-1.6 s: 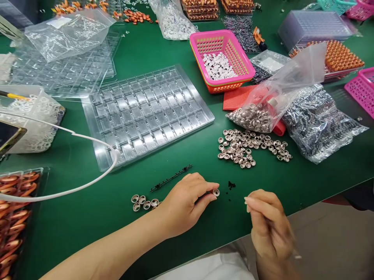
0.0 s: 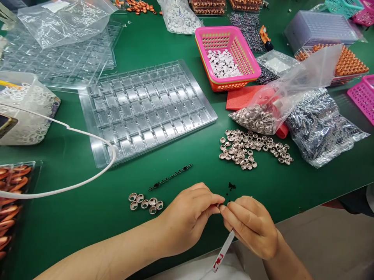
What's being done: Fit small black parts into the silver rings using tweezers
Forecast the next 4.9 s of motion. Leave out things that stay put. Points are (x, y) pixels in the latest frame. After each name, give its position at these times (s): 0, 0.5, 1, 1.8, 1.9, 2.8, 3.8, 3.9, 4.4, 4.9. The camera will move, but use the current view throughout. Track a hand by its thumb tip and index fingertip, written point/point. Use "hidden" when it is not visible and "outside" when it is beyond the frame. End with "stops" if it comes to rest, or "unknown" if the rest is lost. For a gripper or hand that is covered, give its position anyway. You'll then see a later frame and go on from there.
metal tweezers: (231, 236) (229, 240) (227, 228) (227, 231) (227, 231) (256, 240) (233, 228) (232, 230) (234, 241) (232, 242)
right hand: (231, 221)/(220, 210) (234, 224)/(217, 215) (230, 216)/(218, 209) (232, 220)/(218, 211) (231, 221)/(219, 212) (239, 208)/(240, 202) (229, 213)/(222, 211) (228, 213)/(222, 212) (230, 220)/(220, 214) (229, 220)/(219, 216)

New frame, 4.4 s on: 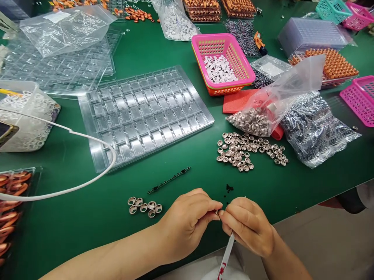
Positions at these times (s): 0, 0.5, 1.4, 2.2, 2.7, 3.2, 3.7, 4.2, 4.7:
metal tweezers: (231, 243) (230, 243) (241, 232) (237, 229) (238, 225) (237, 226) (235, 219) (263, 202) (266, 203)
silver ring: (218, 212) (217, 212) (220, 207) (222, 206) (221, 206) (222, 207) (222, 208) (207, 184) (188, 160)
left hand: (217, 212)/(227, 209) (215, 212)/(225, 210) (219, 210)/(224, 204) (223, 208)/(224, 214) (225, 206)/(224, 218) (227, 208)/(224, 218) (225, 210)/(227, 216) (211, 186)/(209, 190) (188, 162)/(188, 159)
right hand: (227, 221)/(217, 216) (226, 222)/(217, 218) (229, 210)/(227, 209) (230, 209)/(226, 203) (230, 209)/(225, 204) (230, 210)/(225, 205) (229, 213)/(226, 209) (252, 193)/(249, 197) (256, 198)/(254, 201)

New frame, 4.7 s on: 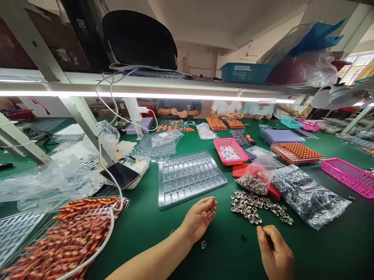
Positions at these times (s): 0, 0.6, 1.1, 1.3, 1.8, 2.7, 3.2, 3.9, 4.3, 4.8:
metal tweezers: (269, 240) (268, 239) (240, 213) hidden hidden (268, 241) (265, 240) (265, 243) (265, 244) (263, 241)
silver ring: (213, 199) (211, 198) (214, 202) (213, 201) (214, 201) (227, 218) (226, 217) (226, 218) stops
left hand: (214, 200)/(213, 199) (211, 199)/(212, 199) (214, 202)/(215, 203) (213, 202)/(214, 202) (215, 204)/(214, 203) (230, 224)/(228, 215) (229, 219)/(229, 216) (229, 219)/(230, 216) (228, 221)/(230, 214) (228, 221)/(231, 219)
right hand: (259, 232)/(261, 242) (259, 233)/(261, 241) (236, 213)/(228, 200) (236, 216)/(227, 204) (235, 221)/(226, 207) (262, 240)/(260, 224) (260, 239)/(257, 225) (260, 240)/(256, 225) stops

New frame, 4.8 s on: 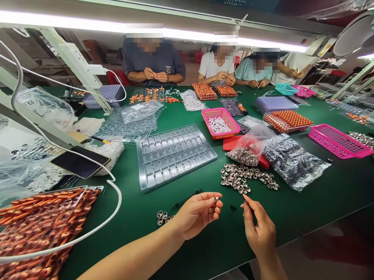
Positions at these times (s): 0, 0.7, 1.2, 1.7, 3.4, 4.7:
metal tweezers: (252, 212) (267, 213) (327, 194) (326, 156) hidden (243, 224)
silver ring: (216, 199) (221, 196) (317, 161) (319, 138) (234, 205) (229, 212)
left hand: (218, 201)/(221, 196) (227, 201)/(221, 193) (328, 167)/(309, 160) (325, 143)/(310, 138) (240, 210)/(230, 204) (231, 216)/(229, 213)
right hand: (247, 209)/(244, 197) (263, 210)/(258, 200) (330, 193)/(322, 179) (326, 160)/(318, 153) (272, 216)/(267, 208) (233, 219)/(232, 213)

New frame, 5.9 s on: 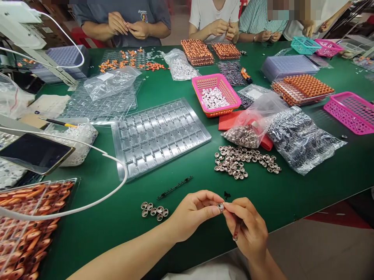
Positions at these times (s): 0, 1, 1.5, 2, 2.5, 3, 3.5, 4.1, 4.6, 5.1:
metal tweezers: (237, 227) (236, 221) (236, 220) (237, 220) (241, 217) (241, 216) (239, 212) (249, 203) (268, 202) (269, 204)
silver ring: (221, 207) (222, 208) (222, 207) (221, 208) (223, 214) (223, 215) (224, 212) (218, 207) hidden hidden
left hand: (223, 210)/(223, 204) (224, 211)/(222, 207) (223, 215)/(218, 211) (224, 213)/(220, 210) (223, 220)/(220, 216) (223, 219)/(221, 217) (225, 220)/(223, 217) (218, 214)/(215, 213) (182, 216)/(190, 218) (218, 175)/(217, 168)
right hand: (228, 212)/(226, 206) (225, 213)/(226, 210) (225, 215)/(224, 204) (225, 214)/(223, 207) (228, 214)/(225, 214) (229, 214)/(225, 215) (229, 212)/(229, 220) (240, 202)/(235, 204) (267, 201)/(255, 198) (266, 203)/(256, 200)

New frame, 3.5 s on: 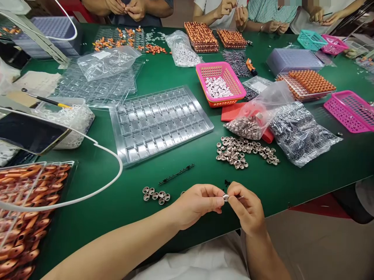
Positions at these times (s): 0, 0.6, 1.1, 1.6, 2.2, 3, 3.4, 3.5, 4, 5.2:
metal tweezers: (240, 198) (249, 190) (267, 190) (268, 191) (262, 188) (258, 192) (257, 192) (257, 192) (275, 192) (261, 191)
silver ring: hidden hidden hidden (218, 158) (215, 188) stops
left hand: (228, 203)/(225, 202) (220, 198)/(218, 198) (184, 201)/(192, 203) (219, 165)/(218, 158) (213, 188)/(218, 184) (213, 189)/(218, 187) stops
right hand: (230, 197)/(230, 205) (241, 189)/(236, 191) (266, 189)/(255, 186) (265, 190)/(256, 188) (252, 189)/(250, 184) (245, 192)/(244, 186) (243, 193)/(242, 187) (244, 193)/(243, 187) (265, 190)/(261, 189) (248, 190)/(246, 186)

